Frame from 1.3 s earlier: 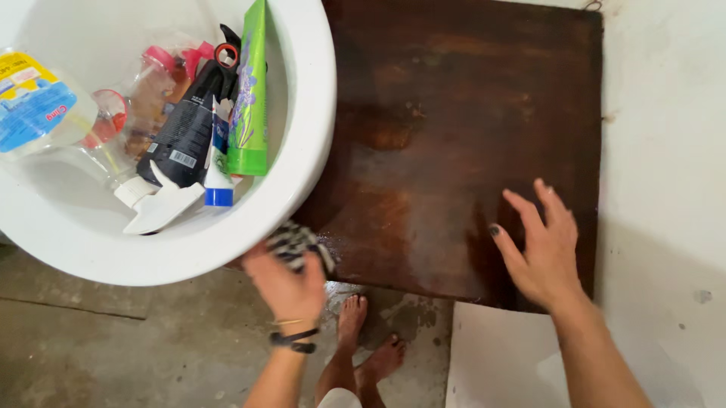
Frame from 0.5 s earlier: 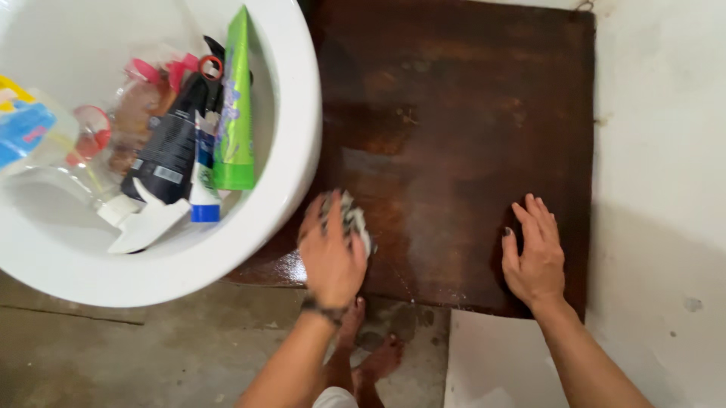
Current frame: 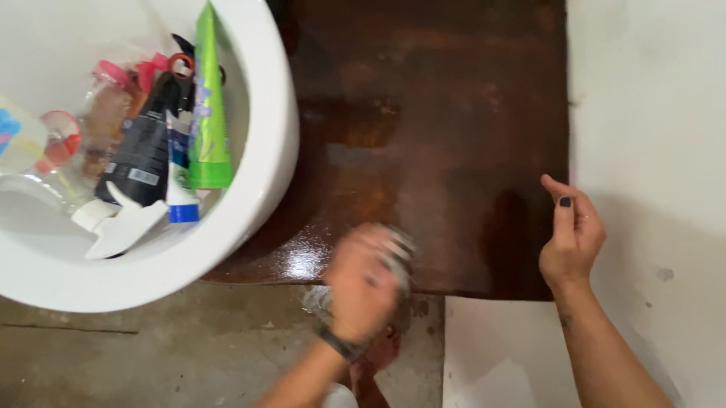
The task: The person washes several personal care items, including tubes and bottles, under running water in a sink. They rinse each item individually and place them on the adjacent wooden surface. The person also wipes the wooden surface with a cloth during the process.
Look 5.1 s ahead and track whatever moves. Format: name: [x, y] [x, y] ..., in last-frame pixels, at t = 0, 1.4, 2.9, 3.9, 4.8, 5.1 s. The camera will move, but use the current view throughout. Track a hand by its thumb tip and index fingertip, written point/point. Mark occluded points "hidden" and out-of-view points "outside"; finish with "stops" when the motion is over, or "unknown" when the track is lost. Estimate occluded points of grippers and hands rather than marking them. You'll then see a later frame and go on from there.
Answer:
black and white striped cloth: [392, 256] [24, 17] outside outside outside outside
left hand: [376, 267]/[392, 257] outside outside outside outside outside
right hand: [566, 199]/[548, 182] outside outside outside outside/[35, 6] outside

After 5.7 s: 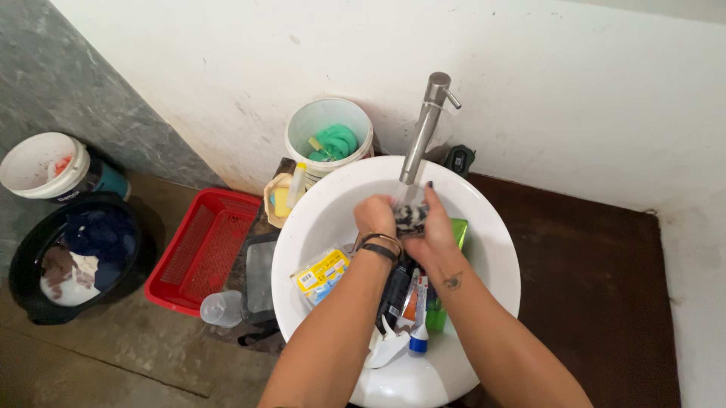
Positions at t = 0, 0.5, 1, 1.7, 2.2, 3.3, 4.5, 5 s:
black and white striped cloth: [408, 218] [397, 210] [393, 217] [404, 212] [380, 222] [394, 221] [404, 215] [416, 247]
left hand: [384, 198]/[392, 203] [379, 191]/[387, 182] [424, 241]/[436, 215] [395, 195]/[398, 198] [437, 234]/[423, 237] [403, 191]/[392, 202] [388, 185]/[392, 190] [437, 247]/[422, 253]
right hand: [428, 186]/[407, 186] [411, 208]/[404, 212] [412, 202]/[393, 207] [421, 191]/[413, 202] [416, 201]/[391, 213] [409, 220]/[392, 222] [418, 210]/[414, 190] [414, 201]/[392, 208]

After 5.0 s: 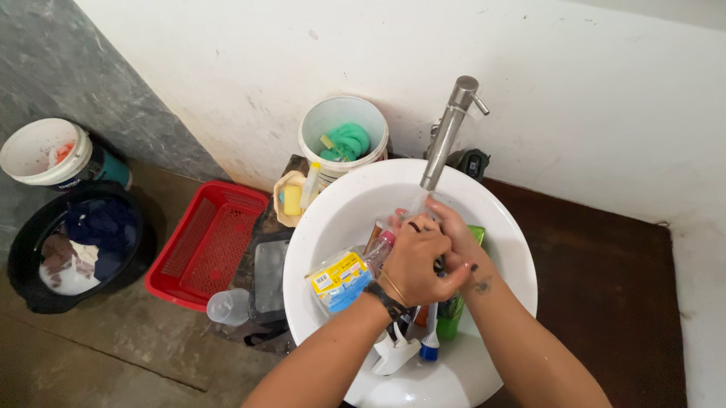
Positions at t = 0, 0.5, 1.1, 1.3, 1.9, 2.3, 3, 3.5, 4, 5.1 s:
black and white striped cloth: [431, 255] [422, 228] hidden hidden hidden [457, 279] [543, 340] [512, 246] [601, 229] outside
left hand: [457, 258]/[442, 263] [381, 195]/[395, 213] [441, 220]/[418, 241] [458, 241]/[429, 253] [466, 295]/[441, 307] [449, 265]/[462, 236] [560, 374]/[543, 330] [521, 264]/[517, 242] [611, 245]/[606, 230] outside
right hand: [429, 206]/[405, 213] [462, 188]/[444, 212] [392, 282]/[411, 291] [372, 330]/[402, 326] [351, 361]/[385, 353] [470, 277]/[487, 264] [683, 377]/[664, 361] outside/[641, 405] outside outside

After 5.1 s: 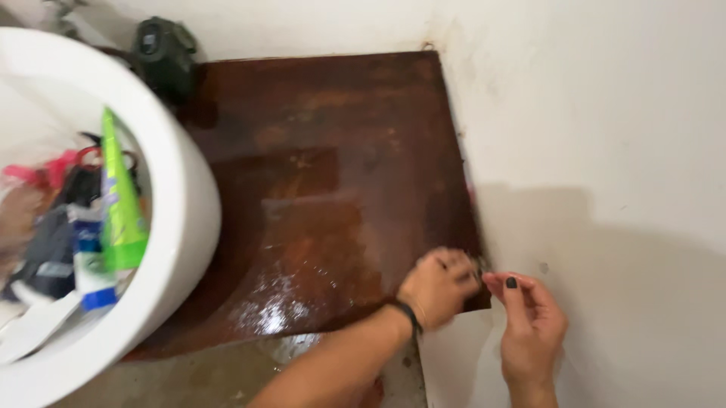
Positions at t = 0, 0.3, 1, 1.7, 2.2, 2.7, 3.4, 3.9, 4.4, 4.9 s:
black and white striped cloth: [467, 270] [442, 285] [390, 194] [347, 160] [475, 234] [291, 140] [415, 387] [390, 262] [180, 372] [393, 315]
left hand: [459, 300]/[474, 286] [409, 291]/[419, 273] [382, 220]/[387, 196] [334, 157]/[342, 152] [461, 248]/[468, 242] [288, 134]/[300, 127] [408, 367]/[417, 352] [382, 264]/[386, 253] [167, 367]/[147, 360] [385, 316]/[380, 298]
right hand: [513, 280]/[500, 275] [518, 300]/[506, 295] [499, 299]/[489, 294] [514, 340]/[506, 339] [503, 354]/[514, 388] [498, 363]/[508, 396] [493, 347]/[503, 381] [479, 341]/[488, 374] [473, 330]/[482, 363] [456, 331]/[467, 363]

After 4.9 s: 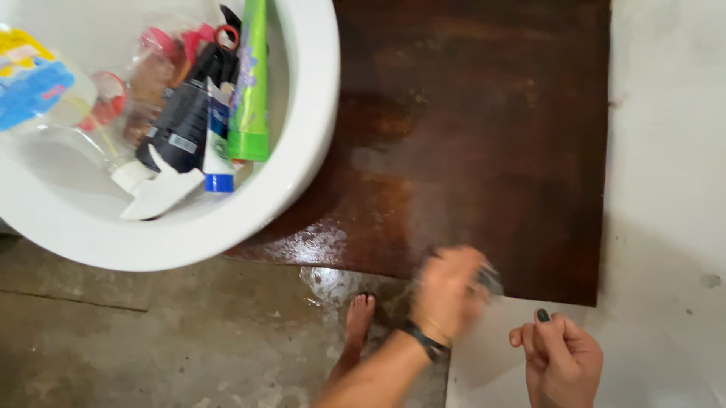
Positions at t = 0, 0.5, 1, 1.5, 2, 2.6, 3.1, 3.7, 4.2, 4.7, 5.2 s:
black and white striped cloth: [482, 279] [335, 196] [503, 307] [544, 336] [556, 344] [509, 269] [527, 287] [549, 92] [522, 363] [524, 311] [315, 204]
left hand: [471, 278]/[472, 257] [350, 213]/[323, 176] [475, 294]/[486, 271] [515, 314]/[535, 288] [536, 325]/[563, 311] [486, 241]/[502, 222] [493, 280]/[515, 268] [531, 103]/[551, 87] [503, 335]/[527, 323] [505, 314]/[524, 309] [319, 223]/[300, 195]
right hand: [545, 317]/[554, 354] [548, 317]/[558, 355] [588, 338]/[602, 377] [573, 359]/[593, 394] [584, 344]/[585, 367] [551, 244]/[560, 220] [567, 243]/[578, 226] [581, 328]/[590, 313] [588, 325]/[593, 314] [579, 320]/[582, 308] [564, 339]/[564, 327]

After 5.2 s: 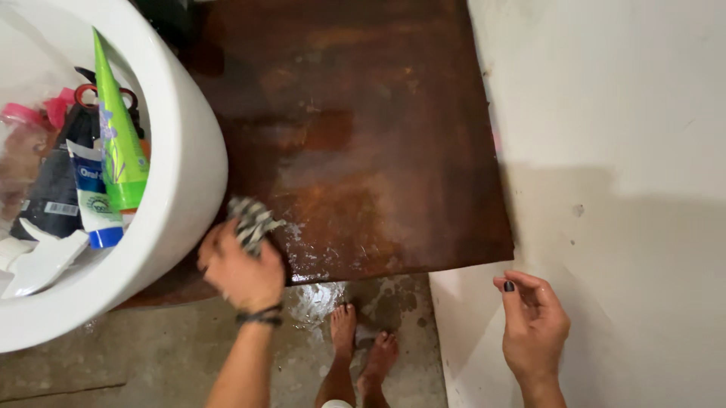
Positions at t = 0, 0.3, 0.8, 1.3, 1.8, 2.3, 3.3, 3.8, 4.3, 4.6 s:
black and white striped cloth: [252, 224] [411, 201] [426, 338] hidden hidden hidden hidden hidden hidden hidden
left hand: [261, 241]/[234, 218] [403, 224]/[407, 200] [418, 311]/[419, 298] [358, 319]/[354, 313] [325, 326]/[329, 319] outside/[28, 390] outside outside outside outside
right hand: [510, 285]/[508, 275] [513, 293]/[511, 283] [443, 331]/[449, 316] [438, 245]/[444, 241] [441, 243]/[444, 246] [367, 205]/[362, 234] outside/[11, 3] outside outside outside

